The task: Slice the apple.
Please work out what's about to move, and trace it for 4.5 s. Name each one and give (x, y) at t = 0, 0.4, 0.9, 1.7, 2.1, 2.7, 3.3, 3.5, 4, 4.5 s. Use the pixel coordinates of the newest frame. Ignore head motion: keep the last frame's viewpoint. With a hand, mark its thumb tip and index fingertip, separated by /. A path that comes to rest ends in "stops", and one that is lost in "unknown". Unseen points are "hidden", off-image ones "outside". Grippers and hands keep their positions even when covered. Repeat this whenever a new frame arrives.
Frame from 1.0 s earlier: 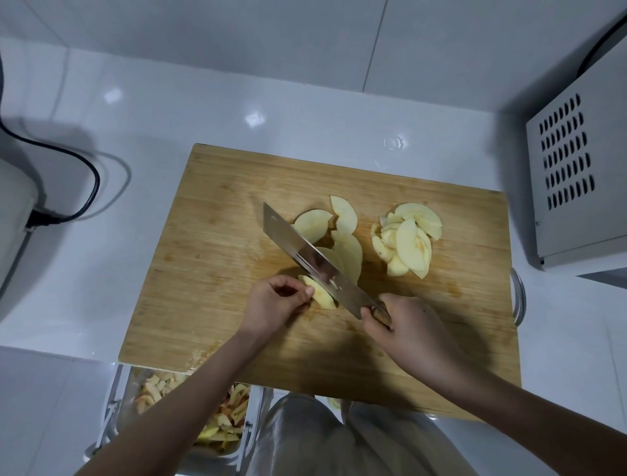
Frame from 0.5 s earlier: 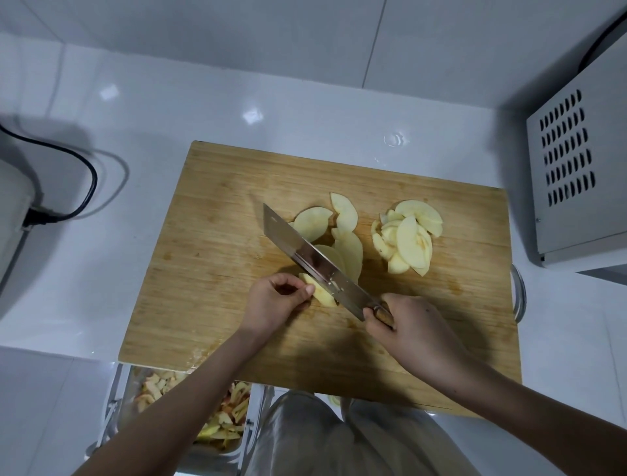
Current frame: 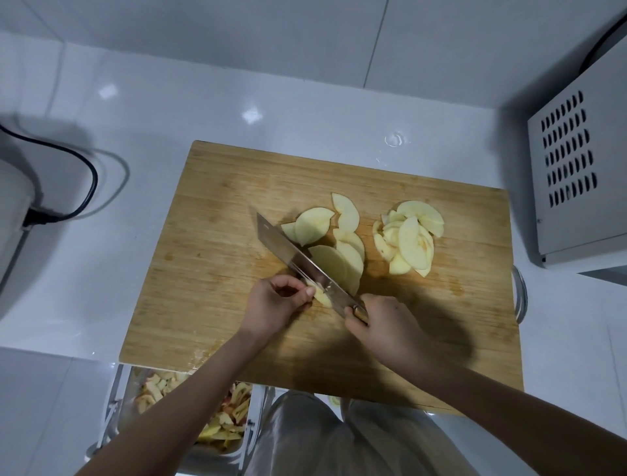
steel cleaver with wooden handle: (309, 270) (321, 268) (322, 261) (352, 255) (328, 269) (454, 260) (452, 246) (411, 254) (453, 225) (440, 223)
small peeled apple wedge: (319, 293) (324, 290) (321, 287) (320, 278) hidden hidden hidden hidden hidden hidden
loose bunch of apple slices: (333, 243) (333, 243) (333, 243) (348, 255) (346, 235) (340, 258) stops
heap of apple slices: (409, 238) (409, 238) (409, 238) (409, 238) (409, 238) (409, 238) (403, 245) (377, 263) (379, 267) (379, 267)
left hand: (312, 291)/(309, 292) (311, 293)/(309, 293) (329, 286)/(310, 281) (313, 281)/(306, 283) (413, 277)/(417, 248) (331, 216)/(331, 206) (323, 227)/(320, 214) (320, 226)/(321, 216) (327, 215)/(324, 201) (336, 214)/(328, 199)
right hand: (342, 307)/(349, 319) (356, 305)/(366, 321) (350, 305)/(362, 324) (405, 303)/(414, 299) (410, 333)/(418, 307) (502, 316)/(526, 326) (472, 288)/(479, 306) (439, 300)/(447, 315) (480, 270)/(489, 268) (472, 260)/(477, 251)

